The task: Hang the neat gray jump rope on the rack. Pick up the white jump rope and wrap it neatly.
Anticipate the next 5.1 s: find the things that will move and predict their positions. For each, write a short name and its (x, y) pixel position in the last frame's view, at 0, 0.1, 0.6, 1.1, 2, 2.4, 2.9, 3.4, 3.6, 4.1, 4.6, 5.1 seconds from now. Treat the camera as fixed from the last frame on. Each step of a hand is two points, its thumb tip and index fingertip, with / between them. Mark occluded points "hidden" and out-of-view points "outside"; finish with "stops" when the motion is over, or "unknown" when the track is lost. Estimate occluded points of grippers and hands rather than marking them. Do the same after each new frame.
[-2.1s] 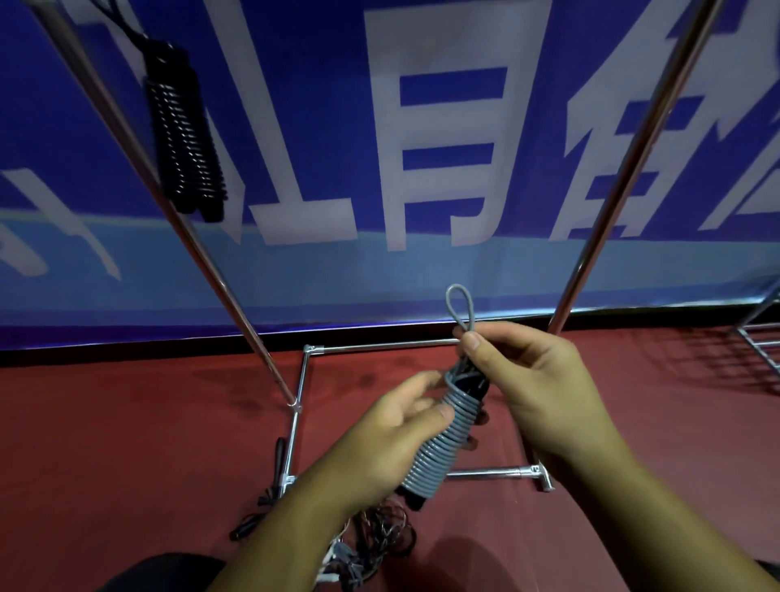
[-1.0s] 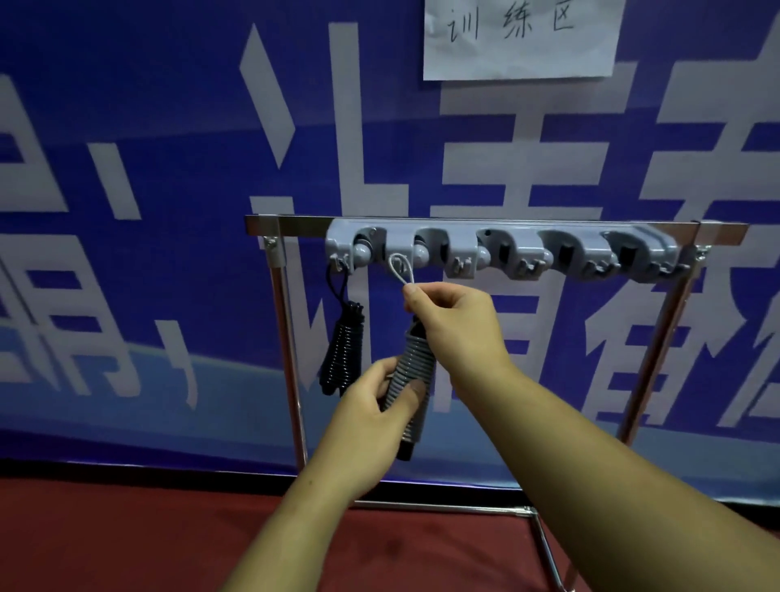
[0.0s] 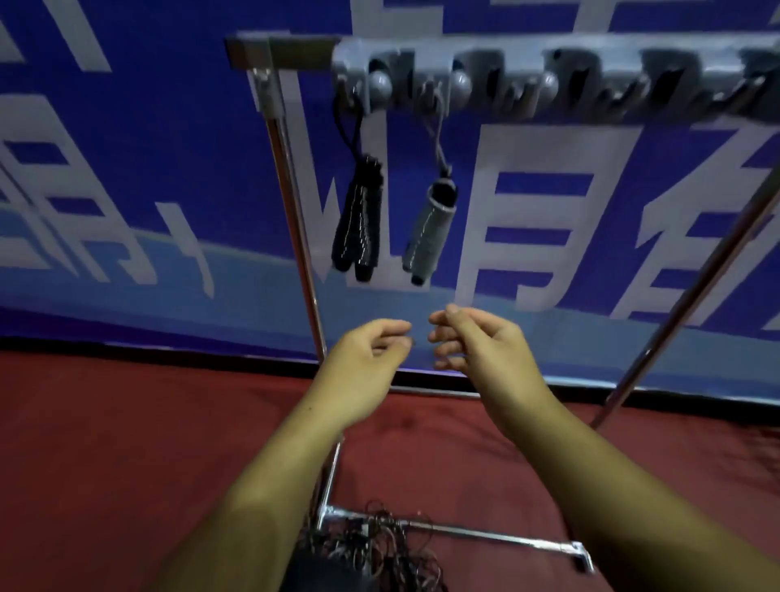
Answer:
white-handled jump rope: outside outside outside outside outside outside (340, 550) (371, 479) (404, 474) (516, 441) (574, 450) (578, 482)
white-handled jump rope: hidden hidden (294, 589) (294, 589) (294, 589) (322, 588) (328, 523) (366, 482) (405, 500) (391, 488) (401, 545) outside
left hand: (406, 341)/(415, 326) (391, 359)/(403, 351) (325, 443)/(336, 438) (296, 522)/(307, 519) outside outside (337, 524)/(345, 515) (388, 476)/(410, 445) (439, 484)/(453, 438) (392, 430)/(404, 430) (407, 499)/(418, 488) (484, 509)/(486, 516)
right hand: (448, 310)/(430, 325) (434, 343)/(415, 361) (384, 451)/(373, 460) (367, 508)/(357, 516) (390, 543)/(382, 552) (391, 544)/(382, 554) (404, 520)/(391, 526) (411, 477)/(406, 441) (436, 474)/(433, 455) (559, 465)/(575, 484) (552, 454)/(551, 482) (536, 455)/(528, 495)

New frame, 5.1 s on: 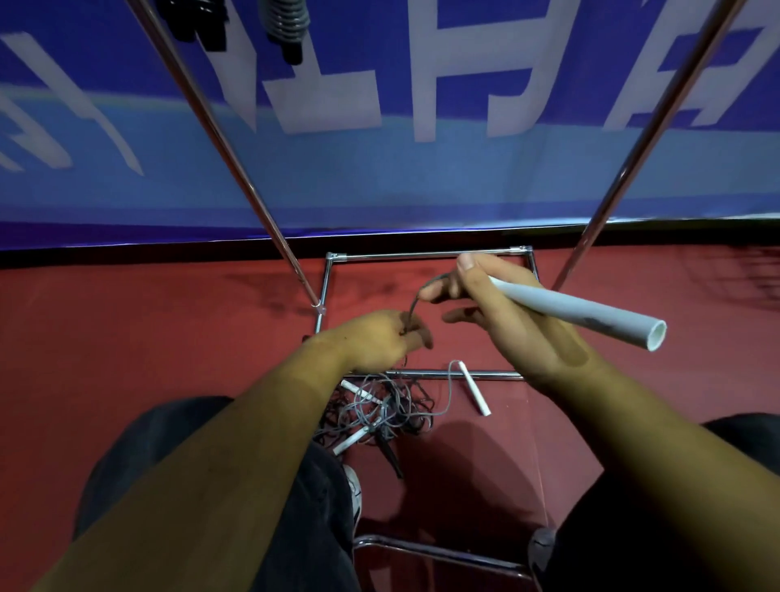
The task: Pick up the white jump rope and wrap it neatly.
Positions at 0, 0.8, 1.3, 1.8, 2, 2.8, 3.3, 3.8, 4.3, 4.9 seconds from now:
white-handled jump rope: (536, 300) (436, 290) (515, 248) (428, 288) (429, 287) (476, 260) (508, 232) (518, 226) (549, 207) (460, 297)
left hand: (428, 334)/(432, 341) (425, 260)/(450, 262) (422, 339)/(430, 354) (398, 294)/(409, 305) (398, 301)/(415, 305) (451, 294)/(465, 301) (444, 361)/(461, 321) (424, 335)/(442, 348) (474, 366)/(473, 366) (454, 310)/(448, 314)
right hand: (462, 255)/(452, 299) (428, 324)/(413, 332) (500, 224)/(481, 243) (425, 298)/(437, 316) (416, 309)/(447, 337) (461, 265)/(466, 283) (497, 229)/(494, 242) (505, 219)/(507, 242) (535, 195)/(522, 226) (463, 306)/(464, 326)

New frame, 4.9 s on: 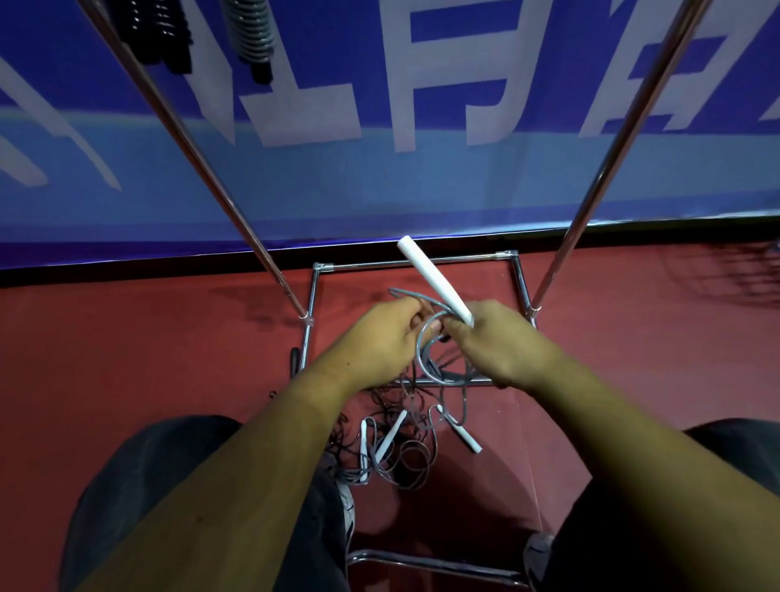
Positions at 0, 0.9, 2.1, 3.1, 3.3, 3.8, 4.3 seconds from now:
white-handled jump rope: (439, 311) (504, 242) (499, 240) (537, 217) (534, 217) (526, 239) (434, 309)
left hand: (436, 323)/(430, 327) (417, 387)/(407, 392) (410, 366)/(397, 376) (454, 331)/(473, 329) (479, 329)/(459, 317) (416, 344)/(423, 356) (429, 324)/(423, 331)
right hand: (444, 318)/(446, 339) (480, 236)/(486, 252) (471, 240)/(462, 265) (519, 217)/(510, 241) (507, 218)/(497, 243) (501, 220)/(513, 249) (436, 327)/(452, 346)

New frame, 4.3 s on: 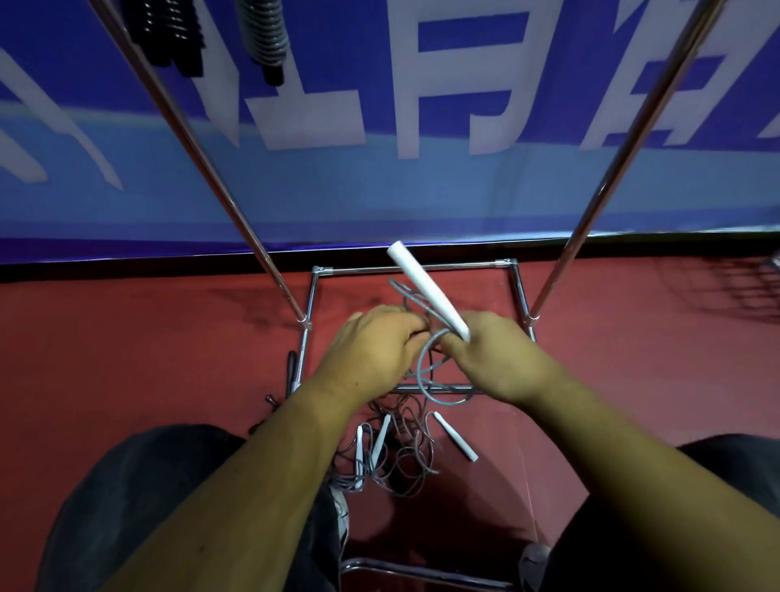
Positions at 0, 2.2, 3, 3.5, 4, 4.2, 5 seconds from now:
white-handled jump rope: (436, 317) (456, 306) (435, 334) (449, 309) (506, 266) (485, 289) (470, 299)
left hand: (431, 332)/(424, 338) (440, 349)/(438, 370) (403, 271)/(414, 305) (347, 259)/(356, 262) (431, 440)/(442, 451) (419, 389)/(425, 386) (360, 242)/(376, 254)
right hand: (438, 335)/(454, 355) (445, 298)/(452, 324) (416, 338)/(442, 373) (433, 303)/(439, 345) (496, 234)/(490, 277) (474, 276)/(469, 308) (443, 292)/(458, 323)

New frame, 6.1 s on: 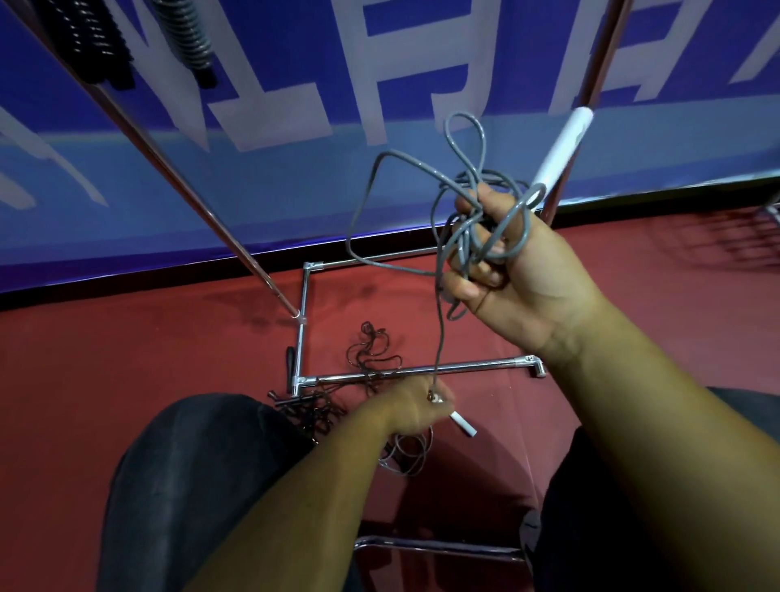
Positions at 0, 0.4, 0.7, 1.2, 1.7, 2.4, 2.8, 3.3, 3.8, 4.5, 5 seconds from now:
white-handled jump rope: (481, 220) (507, 256) (483, 304) (480, 330) (429, 380) (393, 342) (391, 344) (391, 382) (396, 391) (359, 272) (386, 264)
left hand: (452, 406)/(452, 409) (420, 355)/(415, 374) (372, 332)/(387, 330) (356, 363)/(369, 351) (415, 395)/(414, 339) (387, 325)/(393, 305) (384, 323)/(393, 304) (391, 318)/(369, 370) (393, 327)/(352, 385) (336, 286)/(343, 338) (352, 273)/(380, 316)
right hand: (467, 187)/(476, 215) (505, 262)/(505, 291) (495, 334)/(477, 285) (495, 312)/(478, 311) (444, 415)/(442, 407) (399, 367)/(399, 387) (397, 365)/(403, 397) (387, 395)/(404, 436) (401, 398)/(419, 444) (435, 296)/(437, 346) (419, 297)/(402, 349)

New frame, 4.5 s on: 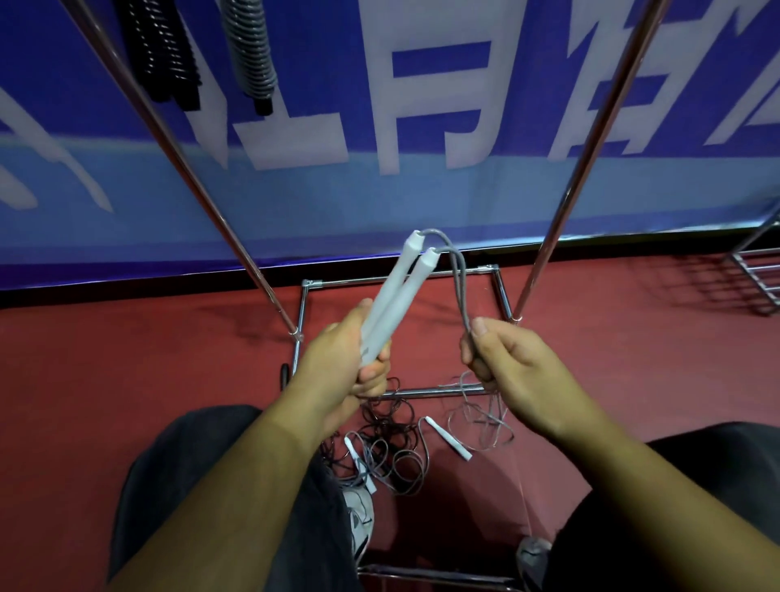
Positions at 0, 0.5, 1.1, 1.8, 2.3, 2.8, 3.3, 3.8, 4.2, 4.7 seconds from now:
white-handled jump rope: (400, 293) (421, 286) (431, 289) (502, 335) (501, 329) (423, 284) (413, 279) (424, 288) (457, 302) (478, 324)
left hand: (371, 304)/(381, 354) (386, 293)/(412, 335) (384, 299)/(418, 341) (428, 301)/(444, 330) (450, 308)/(466, 355) (379, 279)/(411, 302) (371, 283)/(392, 297) (385, 294)/(400, 311) (401, 291)/(434, 316) (438, 301)/(438, 344)
right hand: (473, 319)/(471, 365) (453, 319)/(435, 367) (444, 338)/(443, 371) (460, 301)/(430, 356) (458, 314)/(446, 371) (494, 306)/(468, 324) (478, 307)/(456, 325) (510, 303)/(503, 327) (434, 333)/(423, 361) (442, 351)/(441, 376)

